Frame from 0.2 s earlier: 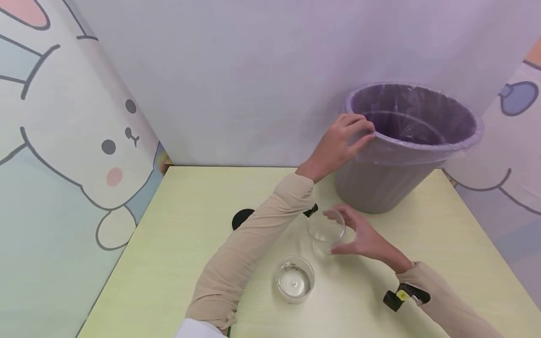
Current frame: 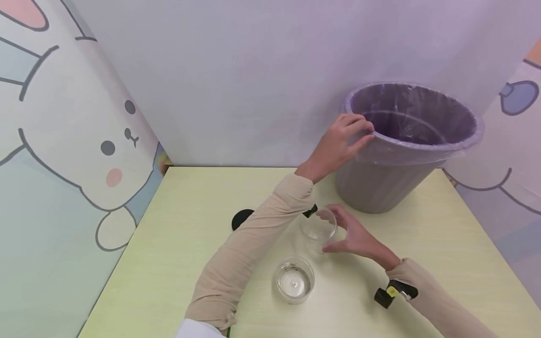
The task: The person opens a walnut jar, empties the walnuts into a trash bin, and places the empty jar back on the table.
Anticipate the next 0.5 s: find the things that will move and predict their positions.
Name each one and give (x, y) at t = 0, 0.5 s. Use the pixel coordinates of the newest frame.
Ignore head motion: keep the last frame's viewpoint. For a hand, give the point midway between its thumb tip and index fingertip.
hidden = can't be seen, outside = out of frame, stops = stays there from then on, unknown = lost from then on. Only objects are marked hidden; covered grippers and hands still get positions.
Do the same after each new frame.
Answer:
clear empty plastic jar: (320, 231) (305, 230)
right hand: (324, 232) (308, 231)

